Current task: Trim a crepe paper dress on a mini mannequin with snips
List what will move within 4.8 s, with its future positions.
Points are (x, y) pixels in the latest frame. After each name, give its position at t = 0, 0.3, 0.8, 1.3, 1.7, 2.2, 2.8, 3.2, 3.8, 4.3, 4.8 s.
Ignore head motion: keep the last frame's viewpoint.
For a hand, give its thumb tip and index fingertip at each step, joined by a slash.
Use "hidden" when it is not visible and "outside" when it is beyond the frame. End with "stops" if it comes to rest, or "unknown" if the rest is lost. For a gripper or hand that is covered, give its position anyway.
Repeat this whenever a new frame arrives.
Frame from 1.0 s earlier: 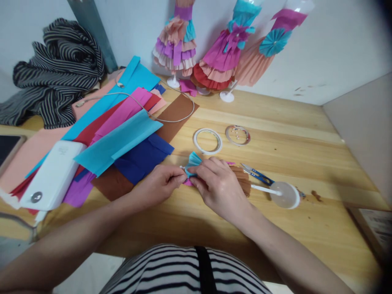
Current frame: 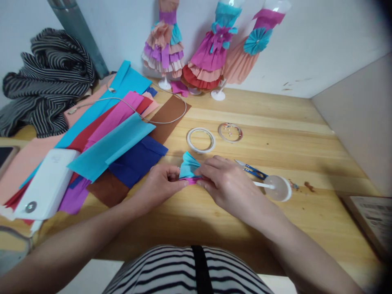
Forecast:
left hand: (191, 180)/(174, 186) (191, 180)/(173, 186) (192, 180)/(174, 186) (195, 180)/(177, 188) (194, 181)/(178, 189) (195, 180)/(187, 187) (189, 179)/(177, 186) (188, 177)/(179, 185) (180, 164)/(174, 176) (150, 150)/(157, 160) (143, 149)/(150, 158)
right hand: (197, 177)/(197, 180) (193, 177)/(194, 181) (194, 176)/(196, 181) (191, 176)/(194, 178) (202, 170)/(202, 174) (193, 173)/(196, 177) (236, 155)/(236, 162) (268, 151)/(266, 157) (266, 167)/(256, 168) (256, 187)/(243, 177) (244, 182)/(232, 179)

